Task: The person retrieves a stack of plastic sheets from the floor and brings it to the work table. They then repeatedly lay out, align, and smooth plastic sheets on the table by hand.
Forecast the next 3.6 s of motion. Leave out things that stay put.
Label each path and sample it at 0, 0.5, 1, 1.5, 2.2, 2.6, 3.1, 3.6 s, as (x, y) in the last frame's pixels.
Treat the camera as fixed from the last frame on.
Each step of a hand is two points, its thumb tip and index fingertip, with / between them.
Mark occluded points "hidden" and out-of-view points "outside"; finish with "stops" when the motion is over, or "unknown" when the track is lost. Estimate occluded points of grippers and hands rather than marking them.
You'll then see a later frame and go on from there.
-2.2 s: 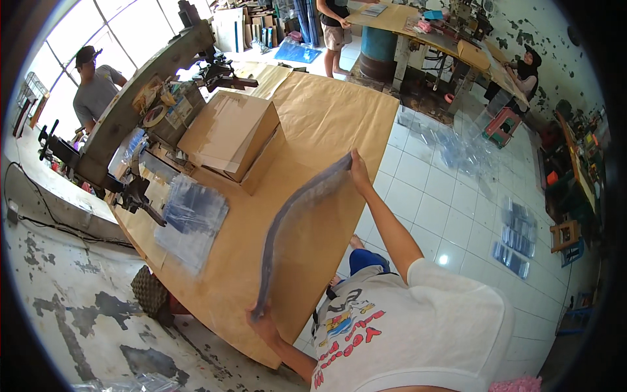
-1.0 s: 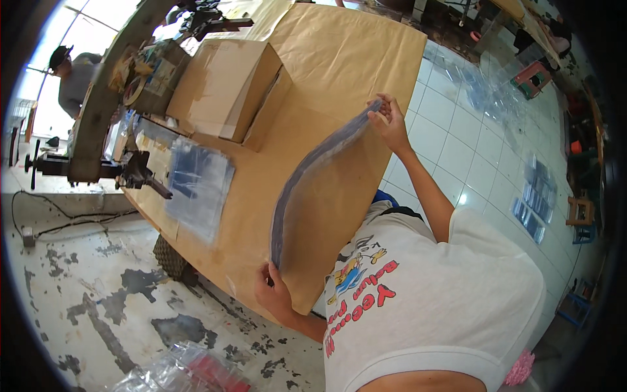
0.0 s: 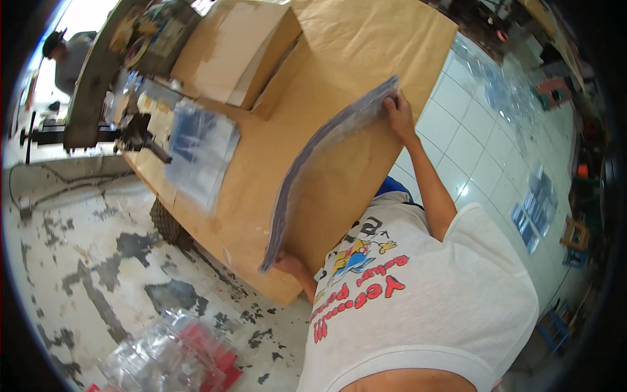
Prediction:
long flat bundle of clear plastic sheeting: (312, 160) (317, 161) (319, 159) (258, 125) (362, 78) (356, 89) (349, 111) (346, 115)
left hand: (269, 250)/(268, 247) (273, 220)/(277, 229) (275, 229)/(280, 218) (287, 233)/(259, 231) (285, 225)/(263, 226) (274, 255)/(251, 260) (306, 174)/(285, 178) (296, 169)/(299, 166)
right hand: (383, 96)/(385, 92) (362, 63)/(381, 69) (303, 229)/(279, 205) (257, 115)/(265, 90) (404, 7)/(406, 18) (395, 56)/(403, 50) (314, 174)/(313, 142) (316, 169)/(314, 132)

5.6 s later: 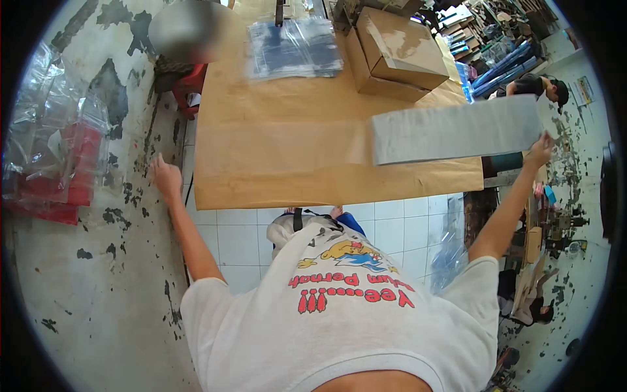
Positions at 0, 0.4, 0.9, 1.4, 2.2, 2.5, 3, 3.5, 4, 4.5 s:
long flat bundle of clear plastic sheeting: (458, 131) (420, 149) (421, 149) (423, 144) (446, 100) (435, 109) (403, 144) (403, 135) (474, 102) (428, 129)
left hand: (181, 163)/(168, 155) (250, 156)/(228, 138) (246, 152)/(221, 140) (253, 147)/(221, 135) (282, 146)/(271, 129) (243, 153)/(225, 136) (211, 161)/(196, 147) (317, 143)/(295, 126) (233, 151)/(218, 138) (315, 145)/(301, 126)
right hand: (540, 126)/(540, 123) (486, 148)/(487, 146) (359, 160)/(381, 141) (385, 141)/(389, 132) (530, 85)/(534, 83) (515, 86)/(515, 85) (439, 137)/(446, 133) (349, 139)/(357, 123) (518, 90)/(519, 79) (510, 106)/(510, 99)

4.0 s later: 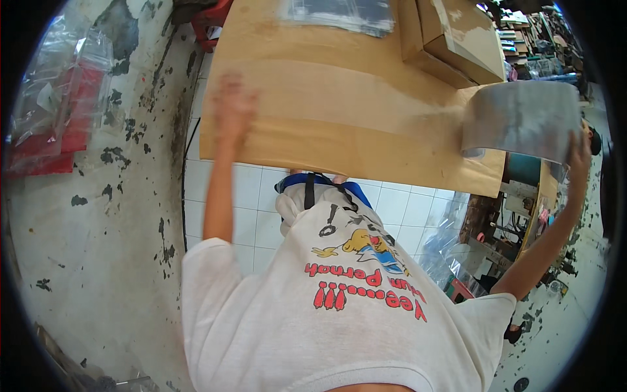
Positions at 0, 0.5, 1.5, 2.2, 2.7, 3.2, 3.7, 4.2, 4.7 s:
long flat bundle of clear plastic sheeting: (524, 118) (468, 123) (445, 130) (515, 128) (459, 124) (414, 126) (425, 127) (449, 122) (512, 126)
left hand: (250, 96)/(234, 79) (345, 106)/(334, 81) (363, 117)/(346, 92) (286, 96)/(267, 73) (318, 97)/(304, 77) (288, 95)/(265, 73) (286, 90)/(266, 66) (266, 87)/(248, 67) (320, 81)/(309, 58)
right hand: (570, 132)/(575, 121) (557, 140)/(558, 132) (383, 123)/(400, 108) (549, 132)/(555, 120) (552, 139)/(557, 130) (478, 139)/(484, 135) (347, 115)/(362, 91) (452, 102)/(454, 92) (588, 150)/(592, 140)

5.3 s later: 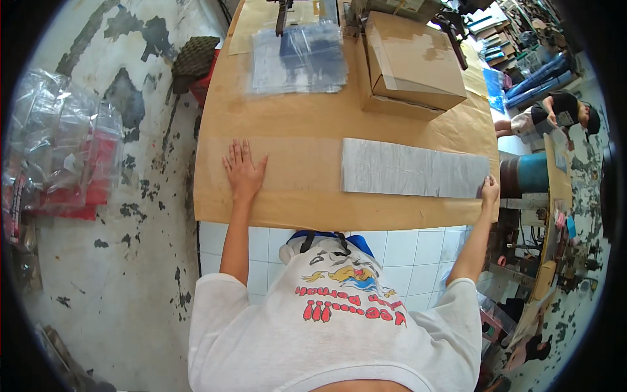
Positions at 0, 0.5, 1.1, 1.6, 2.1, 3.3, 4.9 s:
long flat bundle of clear plastic sheeting: (419, 171) (410, 171) (419, 163) (427, 161) (432, 160) (445, 153) (441, 167)
right hand: (484, 175)/(489, 173) (336, 170)/(361, 150) (414, 150)/(409, 141) unknown

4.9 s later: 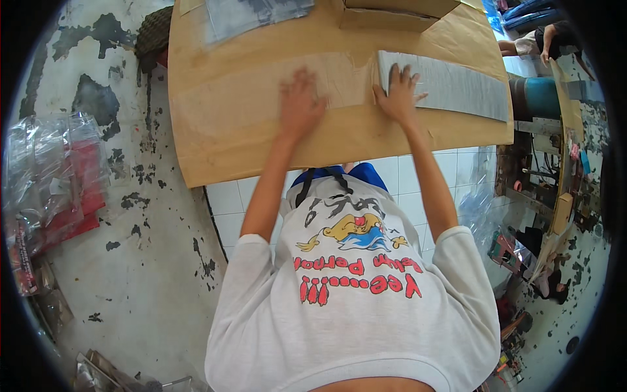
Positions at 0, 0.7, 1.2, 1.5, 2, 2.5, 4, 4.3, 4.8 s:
long flat bundle of clear plastic sheeting: (449, 86) (493, 72) (456, 77) (423, 92) (408, 106) (428, 97) (434, 77) (434, 81) (442, 67)
left hand: (321, 95)/(308, 76) (269, 101)/(248, 75) (236, 95)/(230, 82) (283, 106)/(260, 87) (266, 101)/(239, 89) (269, 97)/(243, 81) (294, 69)/(283, 59) (325, 67)/(314, 48) (307, 69)/(291, 51)
right hand: (383, 85)/(403, 68) (534, 76)/(534, 56) (562, 73)/(563, 57) (507, 75)/(509, 68) (390, 114)/(402, 99) (367, 87)/(373, 71) (357, 78)/(388, 63) (349, 75)/(368, 61) (431, 48)/(436, 35)

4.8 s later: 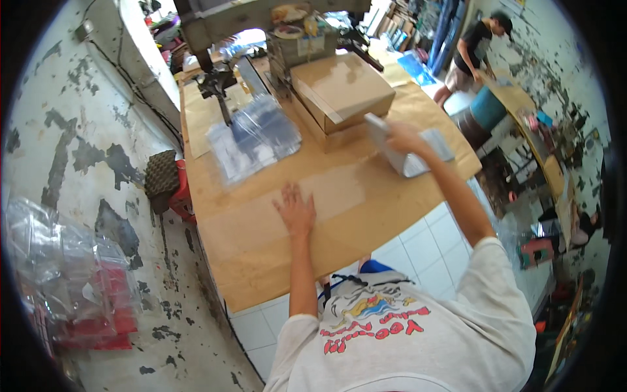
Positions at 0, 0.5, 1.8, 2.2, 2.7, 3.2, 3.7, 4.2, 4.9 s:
long flat bundle of clear plastic sheeting: (404, 150) (432, 134) (405, 179) (458, 126) (405, 176) (399, 179) (405, 174) (456, 130) (401, 185)
left hand: (311, 195)/(294, 183) (201, 224)/(195, 224) (325, 217)/(306, 204) (204, 255)/(190, 253) (313, 228)/(294, 216) unknown
right hand: (391, 140)/(391, 128) (488, 88)/(485, 80) (359, 201)/(356, 183) (512, 77)/(509, 67) (456, 129)/(453, 125) (349, 218)/(358, 190) (357, 199)/(361, 184) (509, 83)/(513, 74) (457, 143)/(456, 137)

